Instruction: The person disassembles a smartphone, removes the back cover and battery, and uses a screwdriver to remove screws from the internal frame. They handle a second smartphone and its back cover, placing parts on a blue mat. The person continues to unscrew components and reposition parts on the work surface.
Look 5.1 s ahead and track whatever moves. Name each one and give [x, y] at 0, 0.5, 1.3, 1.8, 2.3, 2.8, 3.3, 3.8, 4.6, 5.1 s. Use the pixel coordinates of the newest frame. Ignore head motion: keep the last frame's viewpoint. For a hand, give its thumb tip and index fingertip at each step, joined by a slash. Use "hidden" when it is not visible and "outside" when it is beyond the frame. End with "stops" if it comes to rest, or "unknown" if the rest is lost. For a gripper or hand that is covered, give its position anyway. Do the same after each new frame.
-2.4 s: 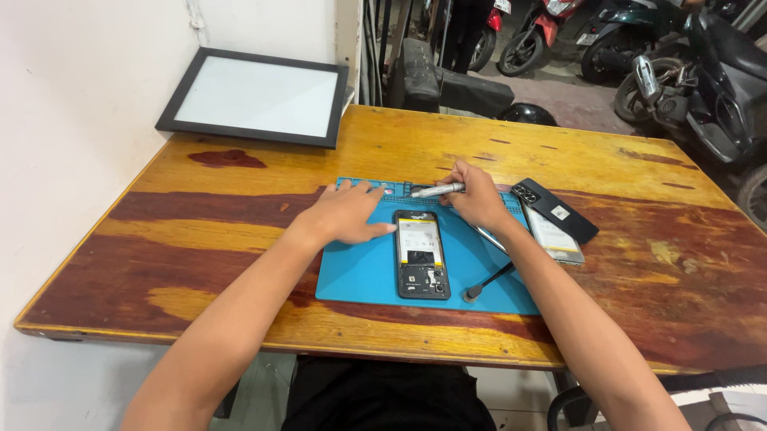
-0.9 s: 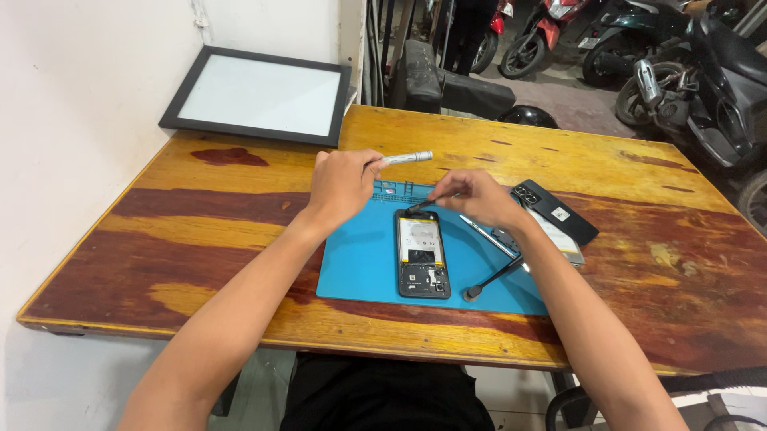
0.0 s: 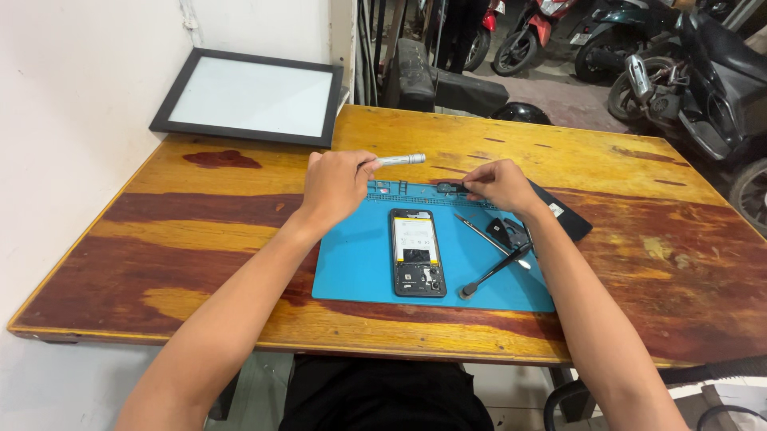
silver precision screwdriver: [391, 160] [390, 161] [390, 161] [390, 161] [389, 162] [390, 162] [390, 161] [388, 158] [411, 173] [453, 192]
small black phone speaker module: [451, 188] [473, 194] [415, 190] [418, 205] [419, 205] [417, 206] [421, 201] [398, 191] [391, 203] [391, 203]
left hand: [379, 162]/[378, 168] [377, 161]/[376, 169] [377, 160]/[375, 169] [378, 161]/[376, 170] [377, 161]/[377, 168] [377, 161]/[375, 170] [377, 160]/[375, 171] [376, 156]/[376, 160] [392, 179]/[395, 177] [411, 242]/[414, 216]
right hand: [468, 186]/[465, 183] [493, 195]/[488, 189] [432, 194]/[428, 187] [438, 213]/[432, 206] [439, 214]/[430, 205] [436, 214]/[427, 207] [433, 193]/[432, 195] [414, 190]/[409, 187] [421, 172]/[430, 153] [437, 178]/[462, 188]

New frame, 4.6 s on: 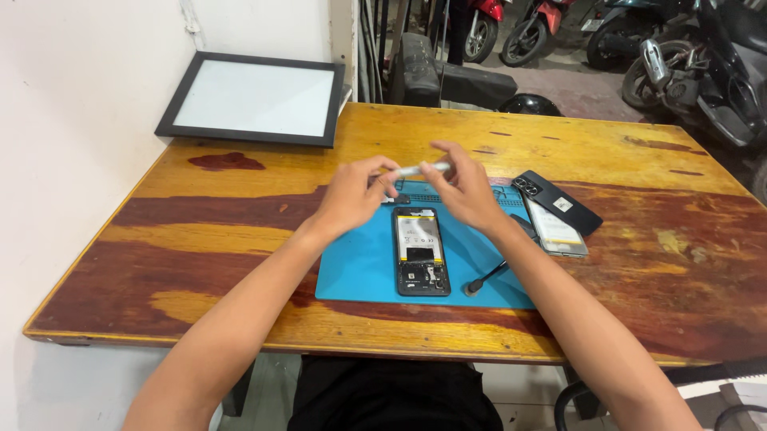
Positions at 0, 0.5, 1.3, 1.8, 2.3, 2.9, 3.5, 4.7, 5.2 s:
silver precision screwdriver: [413, 170] [456, 189] [440, 191] [449, 196] [430, 203] [425, 207] [444, 205] [438, 207] [441, 214]
opened smartphone with exposed battery: [421, 251] [421, 251] [419, 272] [396, 261] [386, 260] stops
left hand: [394, 177]/[397, 175] [414, 241]/[417, 214] [385, 303]/[398, 243] [398, 292]/[394, 238] [393, 275]/[397, 232] [393, 274]/[398, 230] [401, 272]/[405, 228] [409, 282]/[412, 236] [410, 282]/[411, 234]
right hand: [423, 169]/[432, 149] [440, 175]/[465, 184] [424, 184]/[455, 175] [438, 200]/[438, 188] [428, 217]/[435, 209] [425, 222]/[432, 213] [449, 212]/[454, 197] [440, 225]/[441, 209] [432, 217]/[461, 204]

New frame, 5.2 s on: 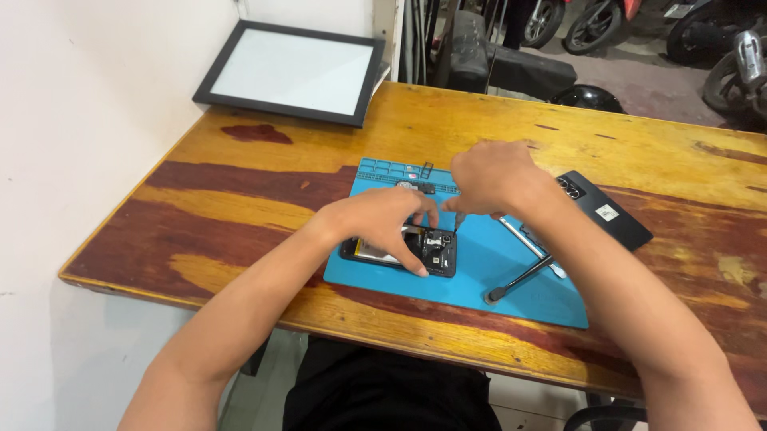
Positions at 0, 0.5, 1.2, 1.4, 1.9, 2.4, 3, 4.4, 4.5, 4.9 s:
silver precision screwdriver: [460, 211] [455, 211] [466, 212] [467, 213] [466, 210] [451, 207] [454, 204] [447, 213] stops
left hand: [417, 278]/[427, 227] [437, 280]/[454, 213] [447, 232]/[455, 222] [447, 217]/[452, 205] [432, 225]/[429, 222] [442, 234]/[443, 224] [443, 229]/[436, 227] [456, 199]/[457, 204] [446, 195]/[453, 196] [442, 189]/[447, 189]
right hand: [449, 212]/[483, 202] [450, 226]/[466, 180] [466, 184]/[473, 192] [463, 186]/[469, 191] [455, 183]/[461, 186] [443, 186]/[448, 190] [448, 182]/[459, 189] [412, 177]/[454, 185] [413, 176]/[453, 188] [411, 169]/[440, 184]

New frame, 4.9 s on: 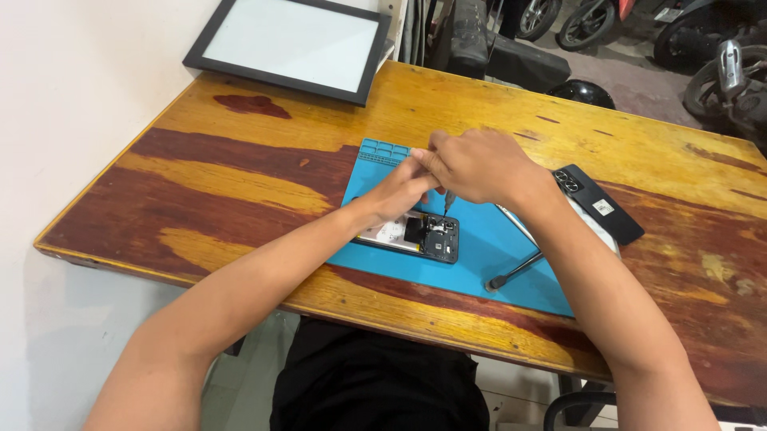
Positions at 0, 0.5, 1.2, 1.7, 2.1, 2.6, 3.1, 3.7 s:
silver precision screwdriver: [449, 196] [449, 197] [461, 202] [582, 166] [588, 169] [582, 168] stops
small black phone speaker module: hidden hidden hidden hidden [417, 173] [417, 173] [417, 173] [418, 149]
left hand: [446, 175]/[450, 175] [445, 181]/[448, 181] [456, 189]/[461, 195] [440, 223]/[440, 217] [440, 224]/[442, 220] [395, 162]/[393, 160] [399, 160]/[398, 161] [407, 153]/[400, 144]
right hand: [419, 152]/[446, 170] [425, 159]/[441, 179] [433, 167]/[447, 172] [570, 115]/[568, 111] [588, 115]/[574, 119] [580, 119]/[569, 123] stops

